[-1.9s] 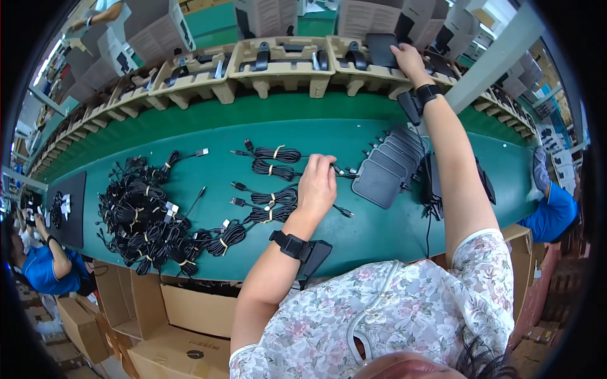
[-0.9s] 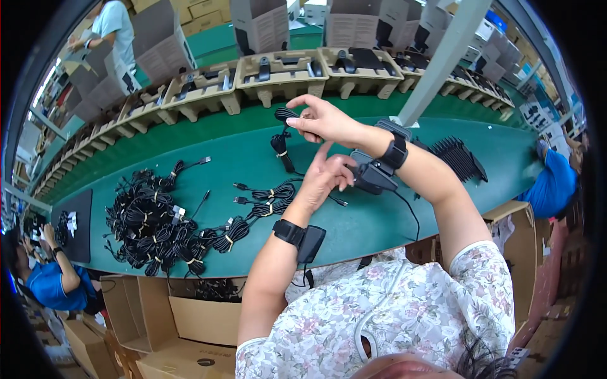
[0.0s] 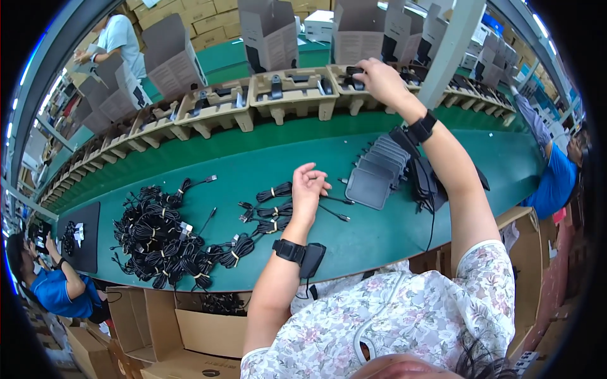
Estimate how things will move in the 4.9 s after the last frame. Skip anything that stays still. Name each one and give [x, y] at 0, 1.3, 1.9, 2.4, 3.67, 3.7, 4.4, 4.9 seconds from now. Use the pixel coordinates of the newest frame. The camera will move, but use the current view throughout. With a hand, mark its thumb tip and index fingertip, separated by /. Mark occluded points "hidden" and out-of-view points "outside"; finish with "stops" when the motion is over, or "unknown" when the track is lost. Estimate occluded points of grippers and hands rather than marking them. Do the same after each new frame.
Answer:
coiled black USB cable: [356, 73] [354, 86] [354, 86] hidden hidden hidden hidden hidden
flat black plastic plate: [367, 189] [367, 189] [348, 202] [327, 105] [329, 84] stops
coiled black USB cable: [274, 192] [274, 192] [274, 192] [274, 192] [274, 192] [274, 192] [257, 168] [289, 182]
left hand: [322, 175]/[313, 165] [318, 183]/[314, 173] [340, 196]/[333, 183] [320, 181]/[306, 170] [319, 182]/[305, 167] [319, 183]/[306, 168] [319, 168]/[325, 161] [310, 168]/[309, 157]
right hand: [357, 76]/[358, 68] [338, 100]/[341, 95] [349, 189]/[350, 172] [339, 83]/[336, 80] [298, 87]/[298, 81] [289, 97]/[290, 92] [282, 140]/[283, 145] [312, 176]/[304, 167]

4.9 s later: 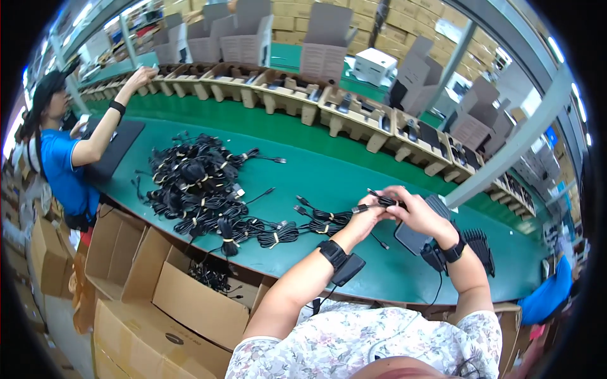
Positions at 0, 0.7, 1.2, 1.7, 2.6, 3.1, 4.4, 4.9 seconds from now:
coiled black USB cable: [387, 201] [416, 117] hidden hidden hidden [425, 141] stops
flat black plastic plate: [412, 237] [412, 237] [412, 237] [412, 237] [412, 237] [412, 226] hidden [400, 123]
coiled black USB cable: [331, 217] [331, 217] [331, 217] [331, 217] [331, 217] [331, 217] [331, 217] [318, 217]
left hand: [389, 201]/[390, 191] [377, 214]/[373, 202] [377, 215]/[378, 205] [376, 216]/[377, 206] [374, 213]/[377, 206] [372, 212]/[374, 205] [367, 216]/[369, 209] [355, 229]/[355, 219]
right hand: [392, 208]/[388, 197] [418, 116]/[417, 108] [403, 116]/[408, 115] [406, 120]/[406, 119] [408, 187]/[413, 173] [402, 231]/[404, 216] [381, 118]/[383, 111] [302, 228]/[299, 210]

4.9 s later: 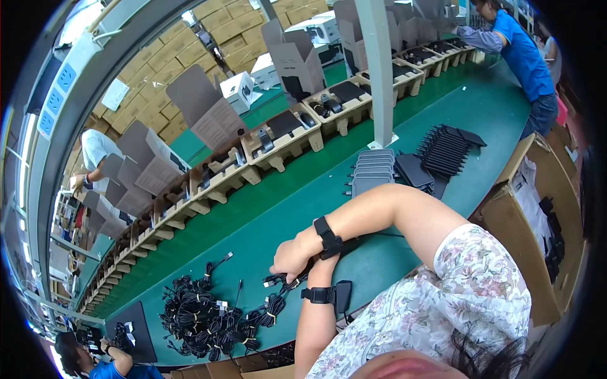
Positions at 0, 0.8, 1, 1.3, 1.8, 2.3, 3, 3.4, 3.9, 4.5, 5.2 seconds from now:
coiled black USB cable: [287, 277] [301, 216] [303, 236] [314, 222] [267, 149] hidden hidden hidden hidden [275, 132] [275, 132]
flat black plastic plate: [360, 200] [360, 200] [360, 200] [360, 200] [360, 200] [360, 200] [360, 200] [360, 200] [360, 200] [343, 218] [297, 218]
left hand: [339, 239]/[333, 229] [303, 227]/[305, 217] [310, 222]/[305, 214] [319, 223]/[308, 208] [303, 231]/[295, 221] [305, 241]/[298, 227] [305, 243]/[298, 232] [301, 242]/[298, 233] [299, 241]/[296, 232] [313, 239]/[303, 231] [288, 236]/[286, 237]
right hand: [292, 285]/[280, 272] [288, 218]/[286, 207] [304, 240]/[295, 226] [319, 231]/[310, 221] [263, 152]/[268, 144] [254, 133]/[256, 127] [249, 133]/[257, 129] [260, 134]/[268, 131] [258, 139]/[261, 132] [341, 227]/[331, 208] [318, 215]/[316, 212]

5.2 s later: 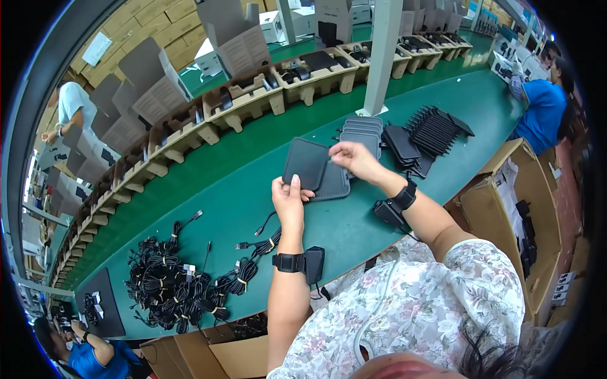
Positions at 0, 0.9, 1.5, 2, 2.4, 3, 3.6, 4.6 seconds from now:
flat black plastic plate: [306, 163] [283, 159] [314, 307] [250, 200] [241, 209] [270, 184] [257, 186] [212, 168]
flat black plastic plate: [331, 182] [349, 109] [318, 168] [305, 162] [316, 156] [301, 167] [277, 178] [267, 129]
left hand: [297, 176]/[294, 179] [278, 172]/[280, 172] [294, 336]/[256, 329] [255, 227]/[262, 217] [265, 237]/[259, 235] [279, 207]/[274, 197] [266, 214]/[259, 202] [205, 181]/[207, 184]
right hand: [333, 160]/[330, 157] [379, 112]/[374, 105] [338, 165]/[341, 165] [331, 162]/[334, 165] [335, 168]/[333, 164] [309, 191]/[306, 179] [292, 192]/[281, 170] [270, 128]/[276, 119]

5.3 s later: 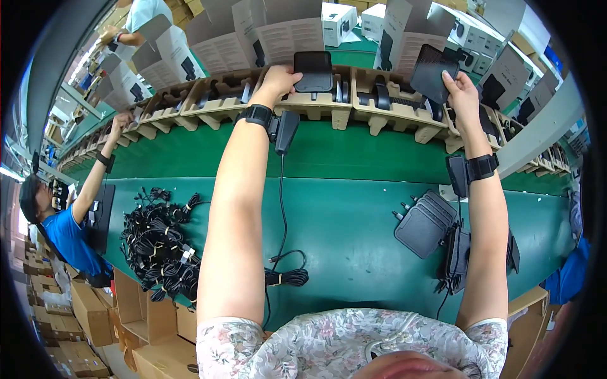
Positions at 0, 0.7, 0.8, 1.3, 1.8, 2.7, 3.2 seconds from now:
flat black plastic plate: [433, 73] [411, 92] [406, 89] hidden hidden hidden hidden
coiled black USB cable: [285, 278] [285, 278] [285, 278] [285, 278] [264, 303] [352, 206] [347, 229]
coiled black USB cable: [247, 265] [247, 265] [247, 265] [247, 265] [247, 265] [278, 240] [306, 233]
left hand: [301, 75]/[298, 76] [342, 88]/[334, 75] [341, 85]/[332, 71] [315, 216]/[308, 185] [205, 245]/[197, 231] [283, 262]/[282, 256] [326, 247]/[330, 246]
right hand: [445, 70]/[443, 73] [422, 87]/[432, 81] [408, 89]/[416, 79] [410, 99]/[414, 92] [265, 312]/[250, 293] [348, 207]/[337, 207] [347, 248]/[340, 233]

